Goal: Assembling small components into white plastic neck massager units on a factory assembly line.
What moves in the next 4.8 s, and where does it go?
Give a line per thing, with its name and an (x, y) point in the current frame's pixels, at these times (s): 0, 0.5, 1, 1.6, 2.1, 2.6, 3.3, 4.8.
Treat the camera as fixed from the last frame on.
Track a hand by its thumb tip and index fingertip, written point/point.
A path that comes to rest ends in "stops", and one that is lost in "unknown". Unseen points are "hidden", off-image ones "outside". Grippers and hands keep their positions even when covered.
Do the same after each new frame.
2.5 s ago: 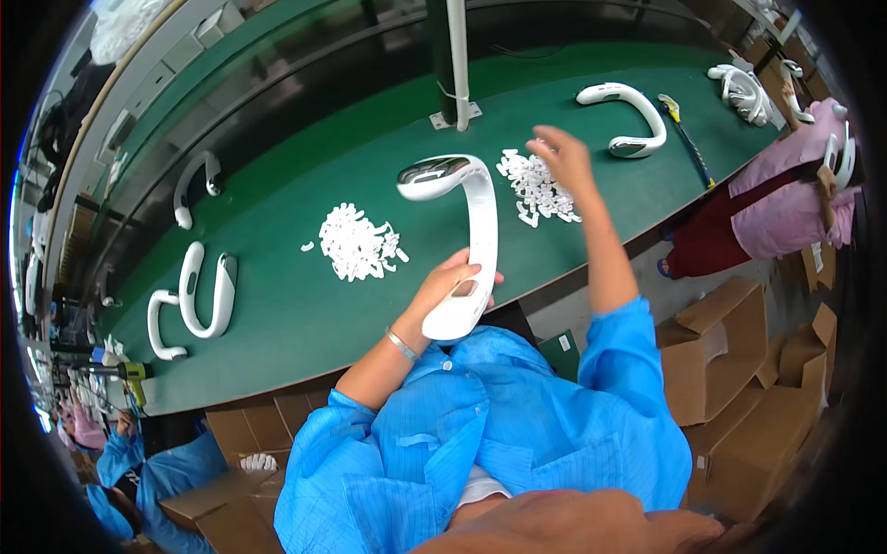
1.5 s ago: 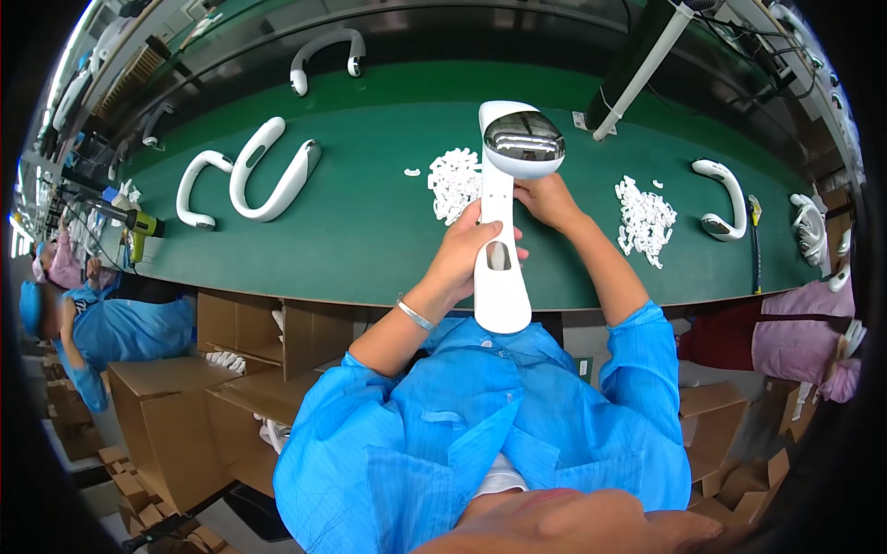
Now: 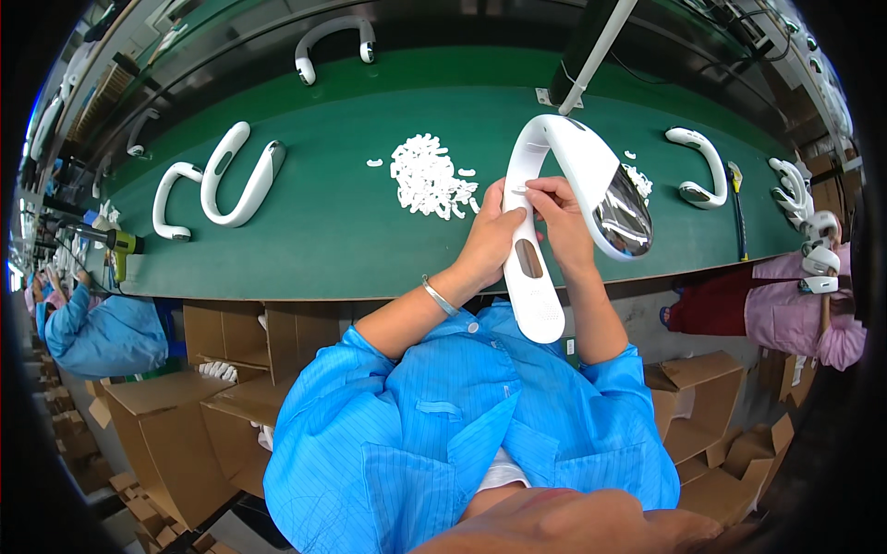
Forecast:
white neck massager: (534, 145) (546, 161) (553, 174) (546, 185) (631, 180) (733, 172) (741, 173) (741, 173)
white neck massager: (333, 26) (333, 26) (333, 26) (333, 26) (333, 26) (333, 26) outside (613, 167)
small white plastic insert: hidden hidden hidden hidden hidden hidden (626, 159) (551, 172)
left hand: (527, 212)/(524, 185) (527, 203)/(527, 185) (536, 219)/(530, 195) (543, 197)/(552, 195) (630, 176)/(624, 165) (423, 63)/(413, 53) (400, 39)/(397, 42) (541, 197)/(538, 188)
right hand: (535, 200)/(532, 193) (555, 211)/(554, 201) (557, 215)/(552, 189) (583, 209)/(566, 198) (651, 228)/(625, 218) (734, 204)/(728, 209) (633, 165)/(630, 158) (563, 182)/(558, 175)

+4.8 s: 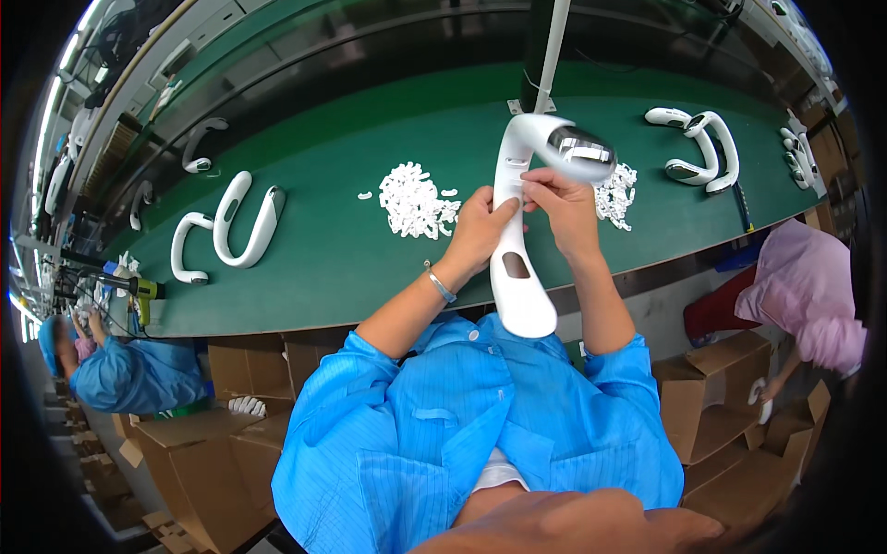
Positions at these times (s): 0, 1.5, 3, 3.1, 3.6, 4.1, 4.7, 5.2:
white neck massager: (514, 163) (530, 213) (737, 141) (763, 140) (755, 166) (754, 153) stops
white neck massager: (193, 138) (193, 138) (193, 138) (193, 138) (193, 138) (193, 138) (193, 138) (291, 81)
left hand: (517, 206)/(515, 197) (537, 211)/(539, 206) (605, 159)/(598, 130) (570, 153)/(571, 134) (420, 143)/(415, 137) (398, 134)/(396, 129) (301, 152)/(287, 147) (298, 96)/(290, 97)
right hand: (532, 188)/(527, 181) (556, 216)/(552, 192) (715, 169)/(716, 165) (751, 167)/(751, 167) (757, 180)/(751, 191) (747, 193)/(750, 191) (771, 186)/(778, 183) (476, 178)/(466, 160)

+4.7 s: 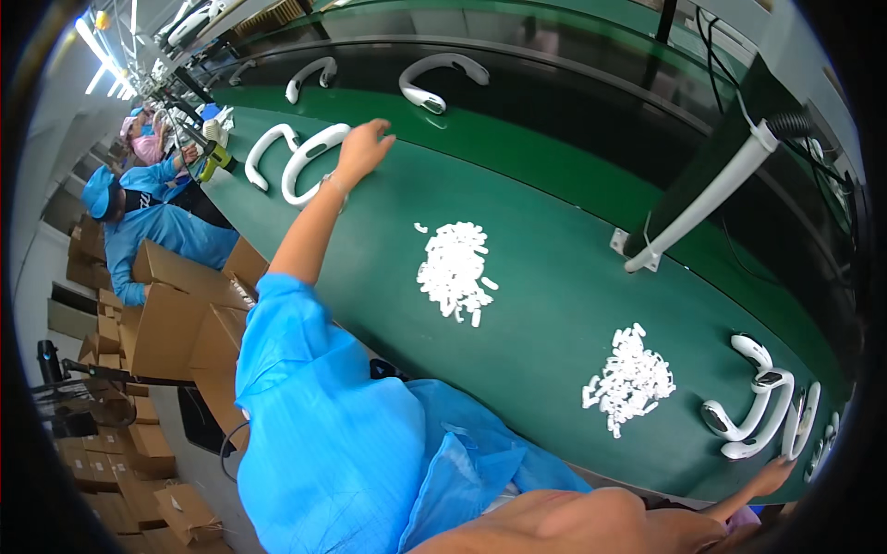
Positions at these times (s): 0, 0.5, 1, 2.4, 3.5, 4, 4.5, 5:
white neck massager: (438, 61) (439, 67) (440, 69) (444, 260) (492, 280) (495, 300) (507, 332) (530, 305)
left hand: (393, 142)/(385, 128) (440, 77)/(434, 73) (432, 93)/(443, 99) (446, 276)/(469, 256) (464, 318)/(489, 289) (467, 320)/(487, 305) (501, 346)/(521, 319) (525, 332)/(530, 344)
right hand: (787, 460)/(794, 460) (516, 285)/(519, 262) (485, 255)/(479, 242) (478, 278)/(473, 270) (471, 322)/(471, 316) (474, 335)/(488, 324) (629, 350)/(643, 338) (633, 343)/(636, 343)

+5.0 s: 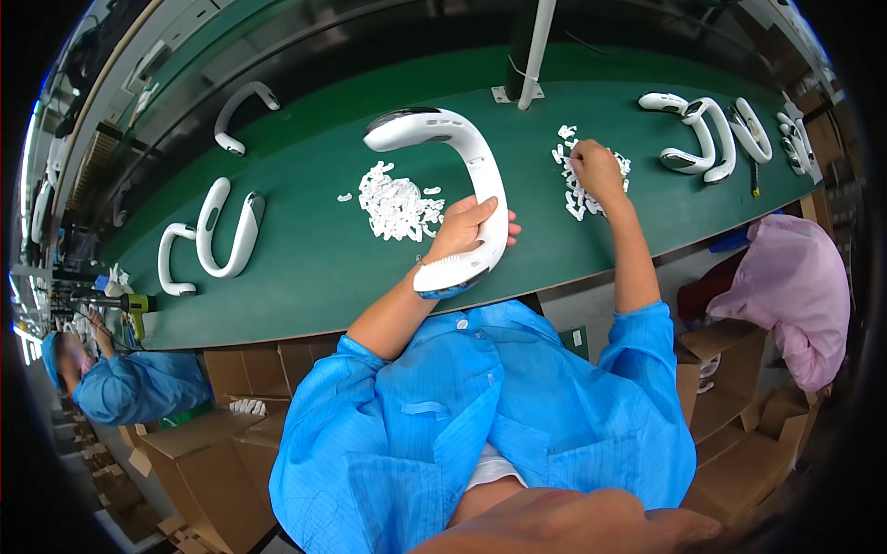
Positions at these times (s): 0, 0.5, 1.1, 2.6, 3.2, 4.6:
white neck massager: (484, 173) (511, 209) (514, 194) (528, 189) (754, 130) (726, 120)
white neck massager: (237, 100) (237, 100) (237, 100) (237, 100) (237, 100) (339, 62)
small white plastic insert: hidden (583, 150) (526, 184) hidden hidden hidden
left hand: (495, 201)/(506, 209) (526, 207)/(525, 212) (527, 212)/(524, 191) (529, 176)/(538, 178) (459, 96)/(457, 84) (346, 92)/(361, 94)
right hand: (577, 162)/(578, 160) (591, 159)/(588, 154) (543, 193)/(537, 185) (544, 223)/(527, 222) (751, 157)/(746, 160) (587, 125)/(584, 123)

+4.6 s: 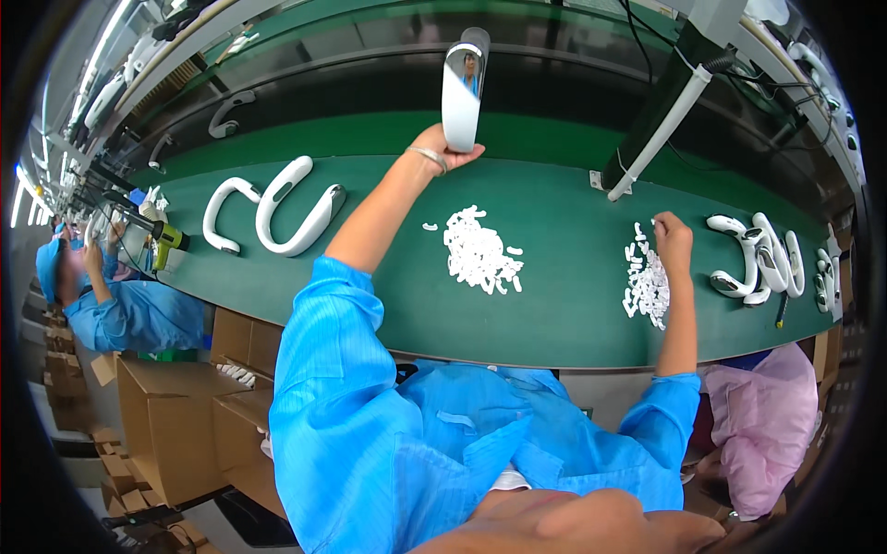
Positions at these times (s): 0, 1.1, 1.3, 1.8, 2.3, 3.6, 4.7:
white neck massager: (463, 94) (568, 267) (569, 263) (574, 258) (571, 261) (494, 260) (534, 242)
small white plastic insert: (654, 222) (591, 260) (573, 270) hidden hidden hidden hidden
small white plastic insert: hidden hidden hidden hidden hidden (547, 252) (549, 273)
left hand: (459, 125)/(471, 132) (572, 279)/(574, 248) (573, 285)/(573, 255) (569, 275)/(575, 264) (567, 272)/(569, 275) (504, 282)/(508, 263) (532, 288)/(537, 271)
right hand: (660, 229)/(658, 227) (590, 276)/(596, 262) (586, 278)/(591, 269) (585, 276)/(593, 258) (577, 274)/(586, 265) (550, 259)/(547, 251) (566, 273)/(565, 257)

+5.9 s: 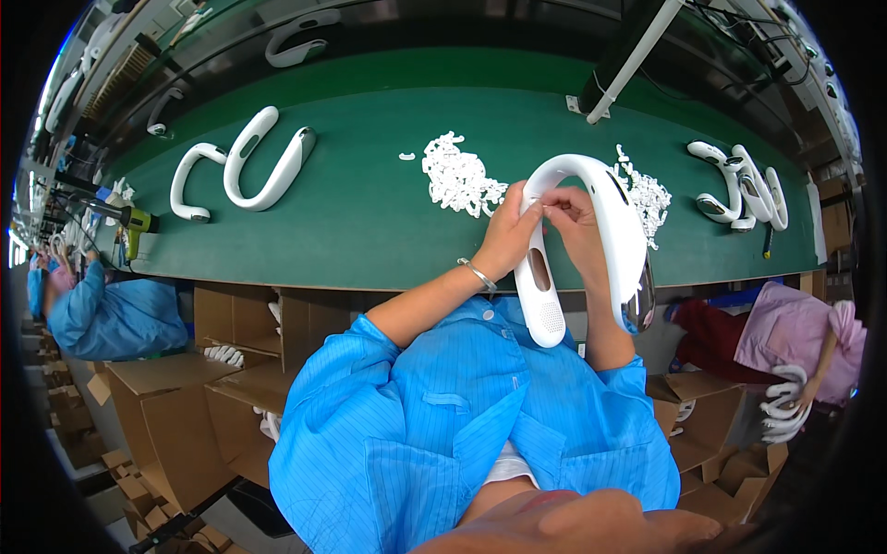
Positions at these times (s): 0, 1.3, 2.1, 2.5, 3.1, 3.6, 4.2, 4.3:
white neck massager: (552, 172) (582, 156) (762, 208) (753, 193) (754, 179) stops
white neck massager: (284, 33) (284, 33) (284, 33) (284, 33) outside outside (547, 130) (548, 164)
small white plastic insert: hidden hidden hidden hidden hidden (620, 153) (649, 139) (634, 147)
left hand: (540, 211)/(538, 191) (599, 166)/(596, 173) (406, 72)/(400, 68) (355, 93)/(349, 89) (352, 45)/(344, 45) (417, 57)/(424, 58) (516, 148)/(508, 127) (535, 163)/(535, 160)
right hand: (549, 213)/(547, 201) (607, 230)/(570, 228) (775, 223)/(764, 231) (766, 209)/(763, 215) (761, 230)/(759, 235) (616, 161)/(625, 157) (656, 151)/(655, 148) (644, 159)/(642, 150)

